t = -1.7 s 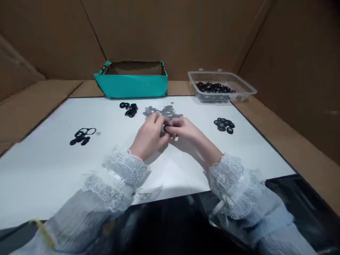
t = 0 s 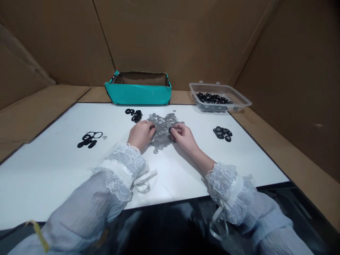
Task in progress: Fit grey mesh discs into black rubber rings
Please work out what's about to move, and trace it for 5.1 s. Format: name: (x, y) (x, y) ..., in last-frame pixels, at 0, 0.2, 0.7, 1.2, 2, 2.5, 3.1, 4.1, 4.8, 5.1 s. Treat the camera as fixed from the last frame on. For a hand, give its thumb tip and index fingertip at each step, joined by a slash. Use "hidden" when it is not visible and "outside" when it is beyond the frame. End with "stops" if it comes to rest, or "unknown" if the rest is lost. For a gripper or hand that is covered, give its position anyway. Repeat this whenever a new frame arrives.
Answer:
grey mesh disc: hidden hidden (154, 124) (164, 128) (167, 131) (167, 128) stops
left hand: (155, 128)/(156, 129) (155, 130)/(156, 130) (154, 124)/(156, 124) (162, 127)/(164, 127) (165, 131)/(165, 135) (165, 127)/(167, 126) (168, 130)/(167, 132) (167, 130)/(167, 132) (167, 129)/(169, 127) (167, 128)/(167, 130)
right hand: (169, 128)/(173, 131) (169, 128)/(172, 131) (165, 129)/(172, 133) (162, 131)/(168, 133) (167, 135)/(169, 138) (165, 129)/(169, 131) (167, 132)/(170, 135) (167, 133)/(170, 135) (166, 131)/(169, 132) (168, 130)/(171, 132)

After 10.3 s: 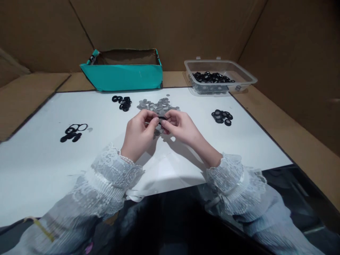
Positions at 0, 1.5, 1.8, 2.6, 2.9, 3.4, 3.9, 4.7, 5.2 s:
black rubber ring: (161, 119) (160, 127) (160, 127) (167, 124) (166, 124) (166, 123) (166, 118) stops
grey mesh disc: (161, 120) (158, 127) (159, 127) hidden hidden hidden hidden (164, 118) (177, 111)
left hand: (157, 119)/(157, 120) (162, 130)/(162, 124) (163, 130)/(162, 124) (165, 130)/(168, 125) (166, 129)/(167, 124) (165, 128)/(168, 124) (166, 124)/(169, 117) (166, 117)/(164, 121) (169, 119)/(165, 124)
right hand: (159, 122)/(163, 123) (160, 127)/(164, 131) (161, 129)/(166, 132) (165, 128)/(171, 131) (164, 128)/(170, 131) (164, 128)/(171, 131) (165, 122)/(169, 124) (164, 119)/(168, 123) (165, 118)/(166, 121)

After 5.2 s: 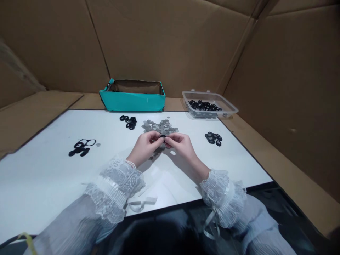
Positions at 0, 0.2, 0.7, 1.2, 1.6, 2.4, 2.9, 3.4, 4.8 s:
black rubber ring: (163, 137) (177, 131) (211, 136) hidden hidden hidden hidden hidden hidden
grey mesh disc: (173, 133) (177, 131) (211, 136) hidden hidden hidden hidden hidden hidden
black rubber ring: hidden hidden (129, 126) (162, 133) (170, 133) (167, 133) (165, 133) (163, 135) (161, 135)
grey mesh disc: hidden hidden hidden hidden hidden hidden (152, 132) (158, 133) (160, 133)
left hand: (166, 139)/(163, 143) (152, 128)/(152, 129) (129, 128)/(127, 127) (162, 137)/(163, 130) (143, 131)/(144, 131) (147, 132)/(149, 132) (153, 134)/(153, 134) (159, 134)/(158, 132) (159, 135)/(159, 137)
right hand: (163, 139)/(164, 141) (177, 130)/(177, 131) (214, 137)/(214, 136) (165, 129)/(167, 132) (170, 131)/(172, 131) (166, 133)/(169, 132) (161, 135)/(167, 136) (161, 137)/(165, 137) (161, 134)/(164, 137)

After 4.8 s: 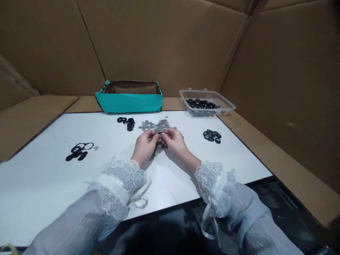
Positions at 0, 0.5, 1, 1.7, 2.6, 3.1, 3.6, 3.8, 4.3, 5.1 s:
left hand: (159, 135)/(158, 137) (162, 138)/(163, 138) (157, 132)/(160, 132) (162, 134)/(159, 136) (161, 135)/(161, 137) (157, 133)/(161, 132) (159, 135)/(159, 138) (158, 134)/(159, 135) (161, 135)/(160, 136) (158, 132)/(161, 129)
right hand: (160, 134)/(163, 136) (160, 142)/(165, 143) (158, 133)/(162, 136) (161, 135)/(163, 136) (160, 138)/(163, 139) (159, 138)/(162, 137) (160, 137)/(163, 139) (160, 136)/(163, 138) stops

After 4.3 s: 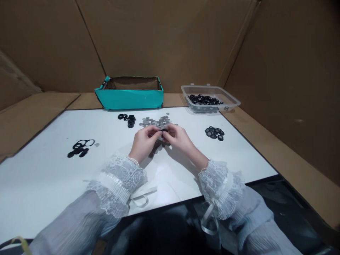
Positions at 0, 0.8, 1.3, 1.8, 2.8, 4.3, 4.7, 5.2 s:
left hand: (162, 132)/(161, 133) (159, 129)/(162, 125) (161, 137)/(163, 131) (164, 132)/(161, 128) (161, 131)/(159, 133) (159, 130)/(159, 133) (159, 129)/(159, 132) (165, 135)/(164, 136)
right hand: (162, 132)/(164, 134) (160, 130)/(164, 132) (160, 135)/(164, 138) (161, 131)/(164, 134) (155, 132)/(161, 131) (160, 128)/(162, 129) (161, 129)/(161, 126) (163, 136)/(159, 132)

